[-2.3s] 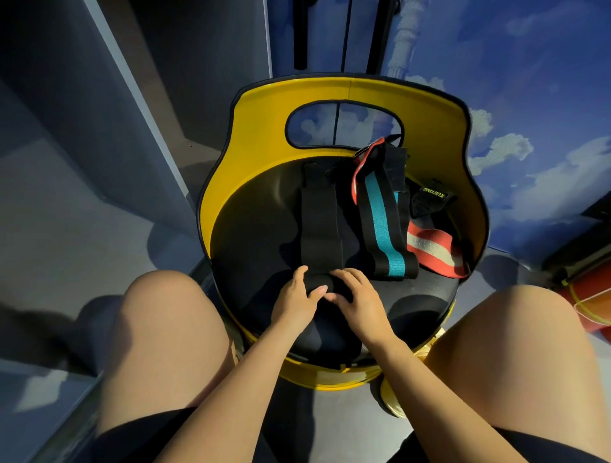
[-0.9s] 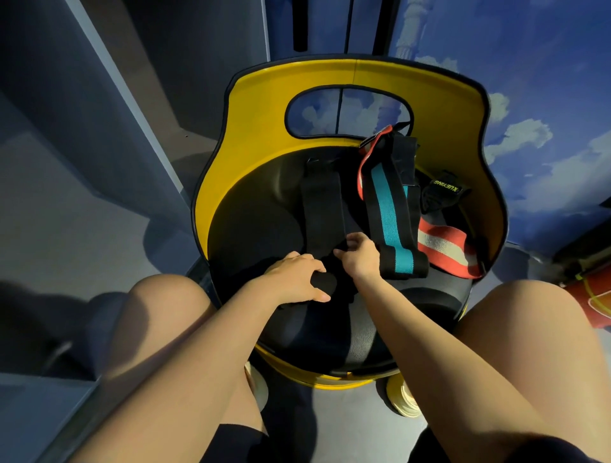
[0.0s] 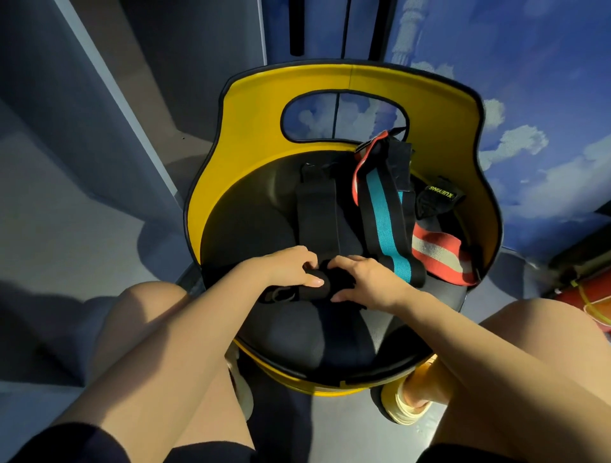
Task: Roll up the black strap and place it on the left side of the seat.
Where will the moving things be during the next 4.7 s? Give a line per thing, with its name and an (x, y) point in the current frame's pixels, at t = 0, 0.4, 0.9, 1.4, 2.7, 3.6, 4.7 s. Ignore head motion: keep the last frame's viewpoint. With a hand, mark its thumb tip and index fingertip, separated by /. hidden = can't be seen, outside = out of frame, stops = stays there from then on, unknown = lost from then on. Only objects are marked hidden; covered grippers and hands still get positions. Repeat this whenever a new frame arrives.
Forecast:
black strap with yellow logo: (318, 253) (318, 244) (320, 240) (316, 238) (318, 251) (323, 253) (324, 254)
left hand: (323, 280)/(317, 270) (321, 256)/(317, 261) (333, 259)/(326, 240) (317, 269)/(317, 238) (319, 276)/(318, 249) (327, 273)/(323, 246) (328, 276)/(324, 244)
right hand: (331, 297)/(325, 263) (329, 272)/(326, 251) (329, 256)/(330, 249) (329, 242)/(329, 233) (326, 284)/(319, 243) (328, 287)/(323, 242) (320, 240)/(332, 220)

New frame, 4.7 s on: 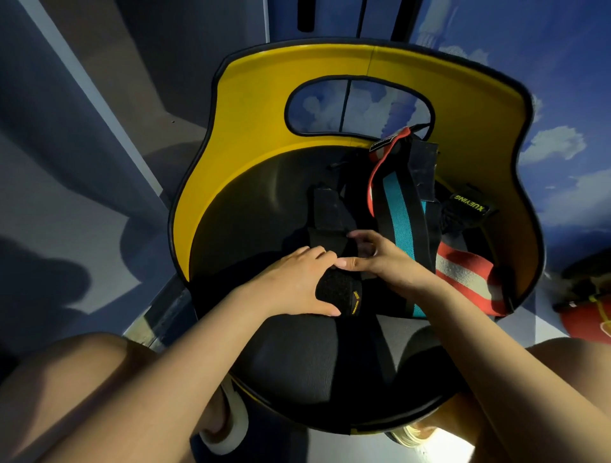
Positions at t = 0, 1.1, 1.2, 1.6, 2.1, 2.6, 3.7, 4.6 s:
black strap with yellow logo: (336, 279) (327, 272) (328, 271) (322, 262) (324, 258) (324, 252) stops
left hand: (341, 308)/(336, 266) (336, 292)/(330, 262) (337, 290)/(329, 262) (337, 270)/(323, 247) (339, 282)/(329, 236) (323, 277)/(324, 230) (339, 268)/(317, 224) (322, 252)/(326, 234)
right hand: (333, 264)/(344, 235) (326, 236)/(329, 221) (333, 235)/(330, 219) (338, 312)/(326, 258) (335, 281)/(325, 244) (329, 270)/(323, 229) (329, 285)/(335, 236) (331, 293)/(326, 232)

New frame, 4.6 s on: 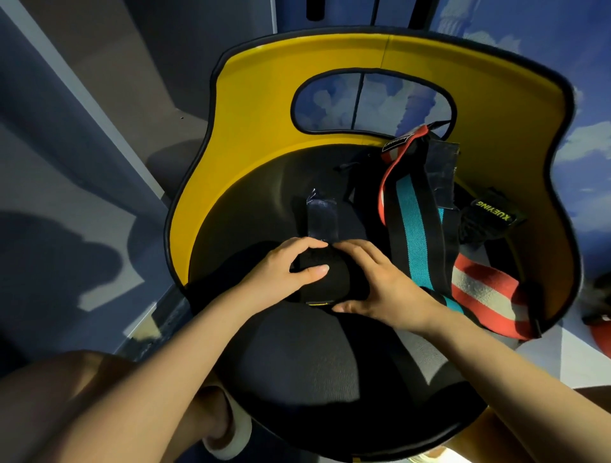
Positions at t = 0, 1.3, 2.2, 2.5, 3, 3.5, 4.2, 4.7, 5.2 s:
black strap with yellow logo: (327, 265) (336, 271) (330, 245) (329, 238) (335, 238) (330, 224) (284, 241) (226, 204) (209, 207)
left hand: (325, 266)/(331, 245) (332, 298)/(331, 238) (335, 262)/(322, 216) (335, 250)/(311, 201) (322, 266)/(323, 205) (315, 250)/(302, 205) (297, 256)/(280, 193) (249, 232)/(228, 180) (210, 235)/(209, 183)
right hand: (334, 311)/(331, 243) (341, 307)/(336, 239) (337, 277)/(336, 216) (336, 266)/(338, 211) (329, 263)/(337, 219) (318, 254)/(343, 209) (322, 219)/(338, 176) (231, 230)/(239, 194) (232, 224)/(227, 200)

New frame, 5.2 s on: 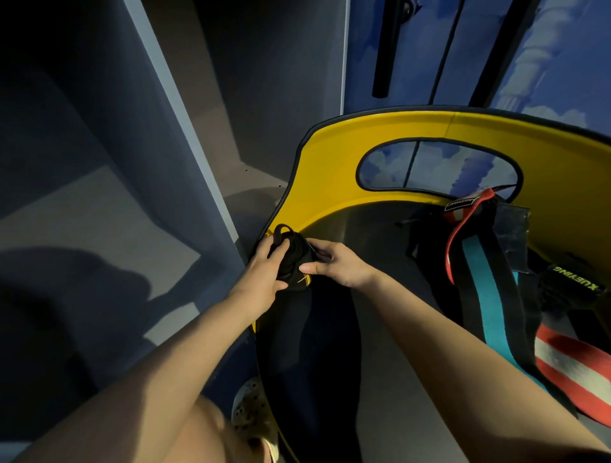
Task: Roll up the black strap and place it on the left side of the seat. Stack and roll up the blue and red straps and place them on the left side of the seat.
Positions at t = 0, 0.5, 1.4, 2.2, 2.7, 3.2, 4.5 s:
blue-striped strap: (491, 310) (491, 310) (507, 333) (530, 346) (457, 298) (468, 326) (483, 342)
left hand: (284, 281)/(287, 234) (281, 271)/(289, 228) (454, 261)/(449, 230) (476, 198)/(456, 201) (419, 188)/(420, 188) (412, 214)/(419, 213) (460, 249)/(453, 248)
right hand: (304, 272)/(298, 249) (297, 275)/(295, 243) (488, 243)/(500, 227) (467, 238)/(466, 232) (448, 225)/(456, 211) (447, 259)/(450, 252) (467, 225)/(470, 226)

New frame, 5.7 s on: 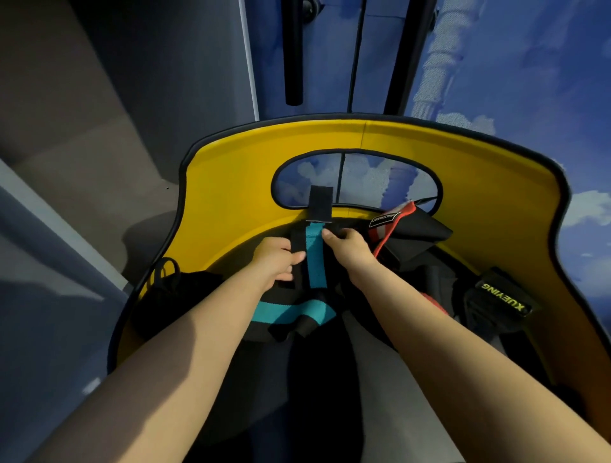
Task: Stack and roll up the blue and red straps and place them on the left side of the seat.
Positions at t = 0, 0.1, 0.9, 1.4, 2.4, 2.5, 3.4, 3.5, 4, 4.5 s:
blue-striped strap: (315, 309) (311, 303) (312, 303) (308, 343) outside outside outside outside (347, 392) (347, 392)
red strap with white stripe: (432, 304) (432, 304) (432, 304) (432, 304) (432, 304) (432, 304) (432, 304) (432, 304) (407, 317) (405, 322)
left hand: (304, 254)/(288, 243) (301, 243)/(284, 233) (307, 265)/(299, 261) (300, 304)/(294, 290) (308, 456)/(295, 399) (302, 461)/(289, 400) (317, 438)/(296, 395) (316, 421)/(294, 380) (364, 308)/(347, 285) (400, 228)/(392, 198)
right hand: (323, 230)/(331, 232) (319, 239)/(328, 240) (331, 260)/(334, 254) (324, 294)/(329, 298) (343, 417)/(352, 390) (341, 450)/(352, 413) (364, 415)/(373, 414) (377, 390)/(387, 389) (420, 295)/(414, 294) (410, 227)/(402, 223)

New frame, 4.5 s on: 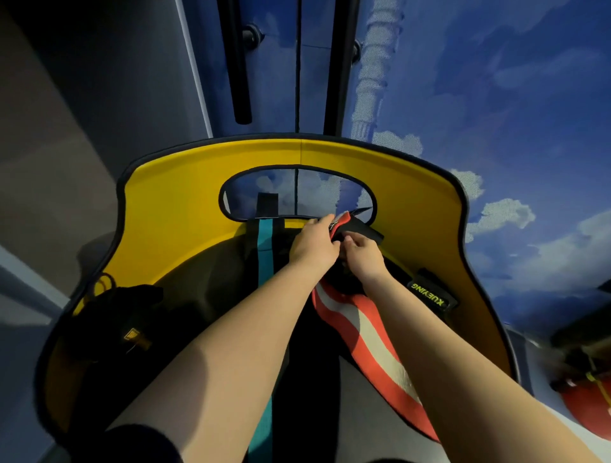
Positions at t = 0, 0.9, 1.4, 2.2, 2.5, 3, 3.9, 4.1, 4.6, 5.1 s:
red strap with white stripe: (361, 327) (332, 330) (321, 320) (289, 344) (292, 340) (289, 326) (276, 349) (275, 344) (275, 337) (280, 354)
left hand: (336, 237)/(329, 209) (287, 231)/(293, 222) (271, 229)/(278, 219) (252, 233)/(246, 220) (244, 271)/(239, 260) (254, 325)/(245, 341) (239, 370)/(231, 361) (238, 402)/(232, 396) outside/(232, 462) outside
right hand: (346, 236)/(342, 232) (330, 230)/(345, 210) (317, 216)/(306, 231) (282, 246)/(282, 257) (281, 257)/(287, 275) (278, 317)/(289, 340) (281, 393)/(287, 404) (276, 424)/(285, 442) outside outside

